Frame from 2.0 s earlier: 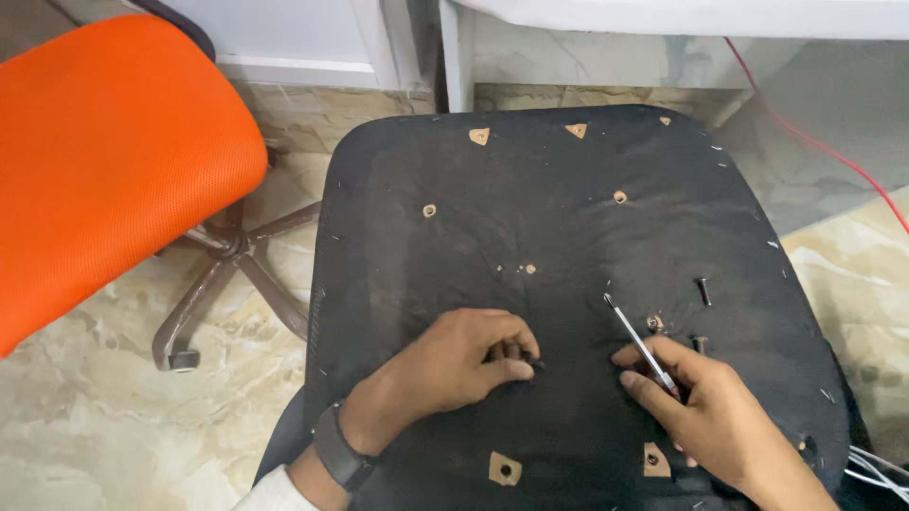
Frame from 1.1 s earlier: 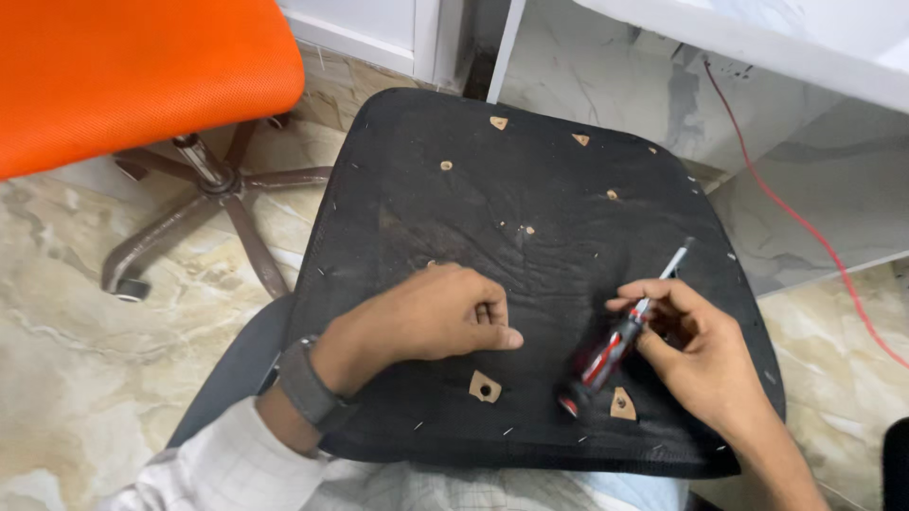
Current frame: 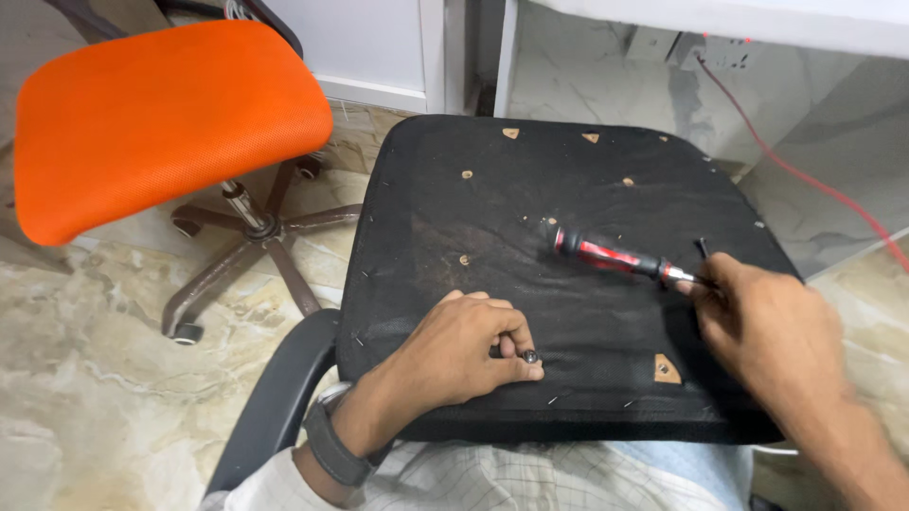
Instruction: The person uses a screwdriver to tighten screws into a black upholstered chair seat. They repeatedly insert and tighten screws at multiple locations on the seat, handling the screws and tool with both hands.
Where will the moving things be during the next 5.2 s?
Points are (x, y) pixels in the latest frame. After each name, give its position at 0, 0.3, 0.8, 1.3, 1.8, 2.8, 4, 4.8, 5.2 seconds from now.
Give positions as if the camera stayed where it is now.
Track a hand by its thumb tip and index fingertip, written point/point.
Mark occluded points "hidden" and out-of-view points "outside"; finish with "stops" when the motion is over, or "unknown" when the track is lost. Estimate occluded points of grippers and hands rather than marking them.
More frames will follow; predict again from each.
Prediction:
red and black screwdriver: (646, 265) (668, 205) (639, 263) (612, 272) (612, 276) (608, 267) (581, 251) (596, 267) (601, 264)
right hand: (692, 289)/(711, 291) (622, 266)/(599, 292) (582, 303)/(558, 326) (547, 324)/(537, 334) (553, 320)/(534, 332) (547, 332)/(544, 328) (548, 319)/(532, 316) (541, 329)/(538, 328) (545, 324)/(533, 333)

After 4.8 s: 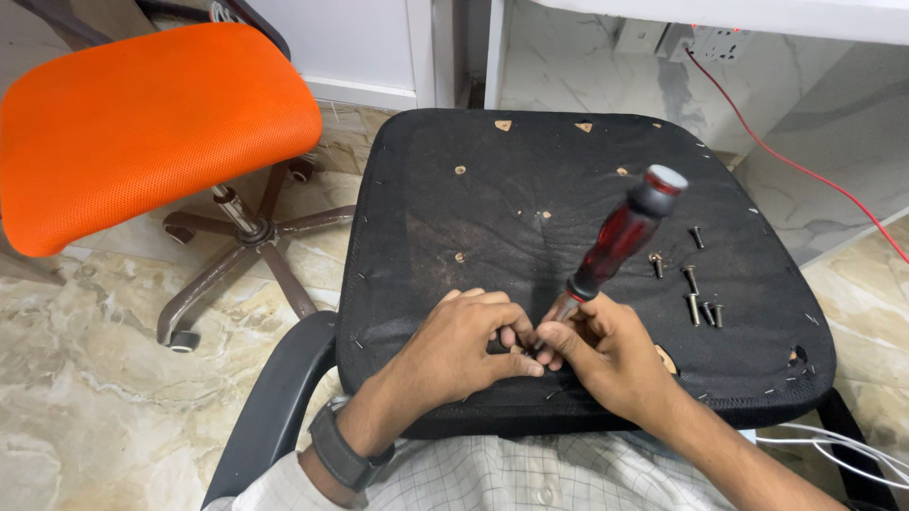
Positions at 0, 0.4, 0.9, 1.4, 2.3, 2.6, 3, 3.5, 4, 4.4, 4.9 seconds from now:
red and black screwdriver: (598, 265) (603, 262) (620, 317) (631, 261) (608, 276) (616, 286) (606, 276) (607, 279) (594, 285) (586, 275) (591, 274)
left hand: (539, 376)/(522, 349) (541, 375)/(520, 348) (544, 376)/(511, 357) (537, 369)/(526, 348) (526, 369)/(528, 352) (518, 367)/(520, 358) (518, 366)/(512, 357) (535, 373)/(530, 353) stops
right hand: (545, 328)/(542, 328) (549, 323)/(537, 332) (542, 336)/(529, 336) (577, 304)/(560, 315) (558, 326)/(549, 324) (556, 327)/(542, 326) (550, 327)/(537, 336) (543, 339)/(540, 337) (537, 342)/(533, 345) (541, 339)/(525, 328) (534, 338)/(537, 335)

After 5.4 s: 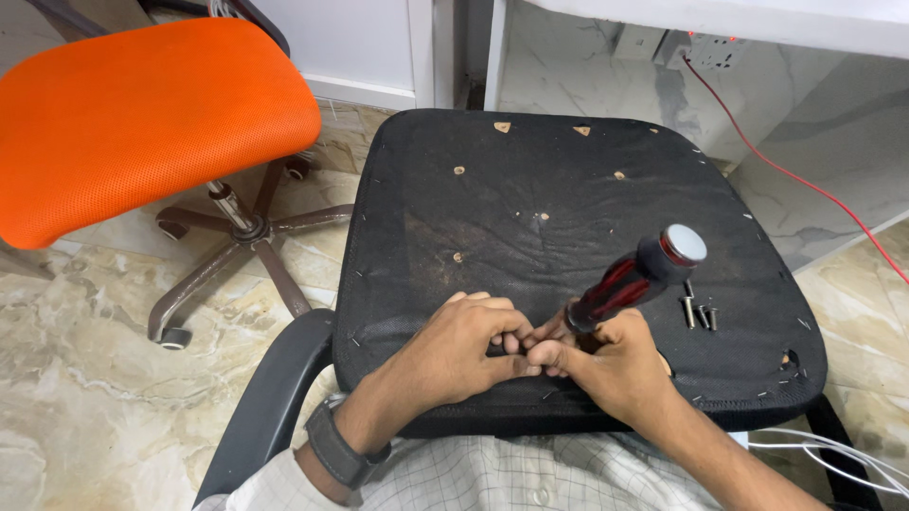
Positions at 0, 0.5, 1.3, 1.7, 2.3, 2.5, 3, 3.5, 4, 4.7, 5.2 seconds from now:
red and black screwdriver: (606, 297) (593, 281) (596, 275) (599, 279) (584, 273) (591, 281) (583, 269) (578, 265) (577, 265) (576, 275) (587, 280)
right hand: (533, 347)/(535, 349) (533, 338)/(531, 342) (543, 328)/(521, 336) (544, 331)/(526, 338) (533, 338)/(520, 342) (531, 345)/(526, 341) (534, 340)/(528, 329) (535, 336)/(527, 319) (534, 337)/(526, 321) (535, 340)/(530, 334) (536, 340)/(533, 339)

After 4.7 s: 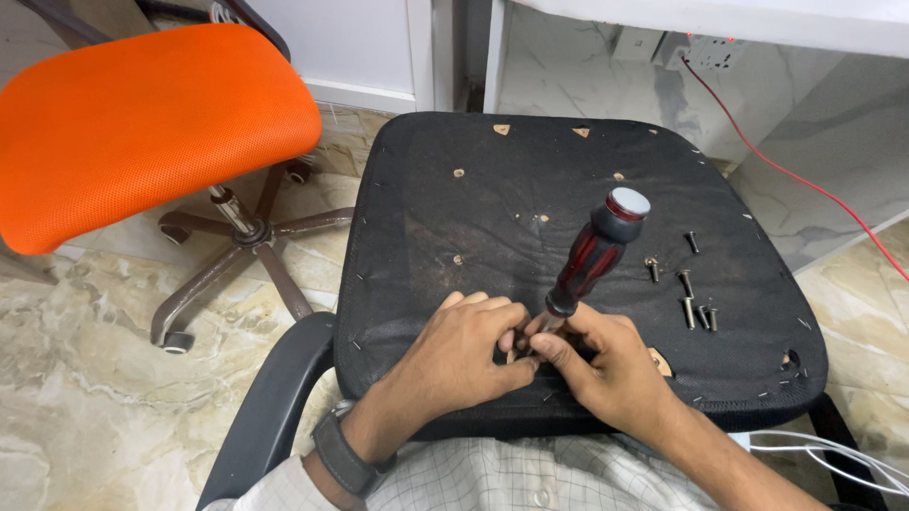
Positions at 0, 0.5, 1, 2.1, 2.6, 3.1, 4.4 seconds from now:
red and black screwdriver: (577, 277) (588, 282) (597, 294) (604, 286) (598, 293) (593, 284) (599, 280)
left hand: (530, 369)/(508, 354) (531, 370)/(511, 354) (528, 369)/(519, 351) (545, 376)/(525, 348) (543, 377)/(527, 347) (547, 381)/(516, 355) (546, 378)/(513, 364)

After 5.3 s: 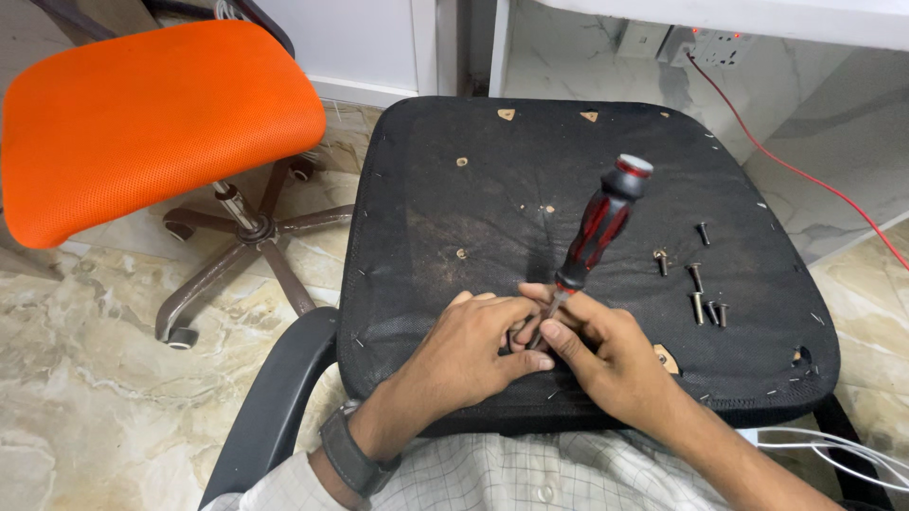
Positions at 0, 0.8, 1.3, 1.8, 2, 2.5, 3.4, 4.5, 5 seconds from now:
red and black screwdriver: (582, 255) (601, 264) (594, 272) (606, 282) (606, 286) (603, 278) (596, 270) (596, 312) (584, 283)
left hand: (553, 368)/(520, 347) (519, 370)/(528, 355) (506, 341)/(520, 343) (517, 363)/(522, 350) (522, 370)/(522, 353) (535, 367)/(525, 350) stops
right hand: (543, 330)/(521, 293) (556, 322)/(544, 329) (551, 331)/(544, 333) (550, 332)/(539, 330) (550, 335)/(539, 335) (552, 333)/(546, 328) (549, 328)/(536, 326) (537, 347)/(520, 338) (537, 345)/(530, 334)

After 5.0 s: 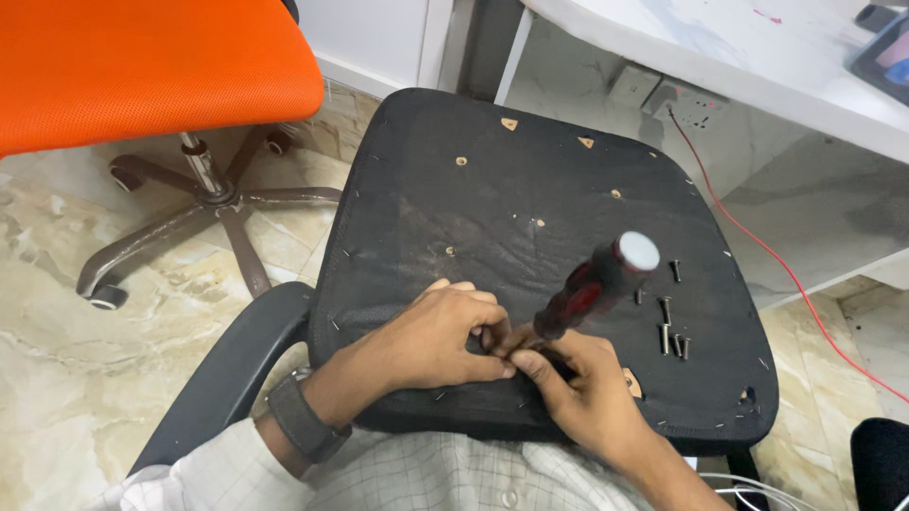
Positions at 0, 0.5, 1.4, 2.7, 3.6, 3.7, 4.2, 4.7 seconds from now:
red and black screwdriver: (568, 305) (596, 287) (602, 283) (590, 279) (601, 294) stops
right hand: (515, 357)/(509, 346) (530, 339)/(522, 340) (541, 336)/(518, 333) (535, 337)/(511, 342) (531, 342)/(516, 351) (535, 340)/(512, 350) (524, 347)/(522, 349) (535, 339)/(511, 340)

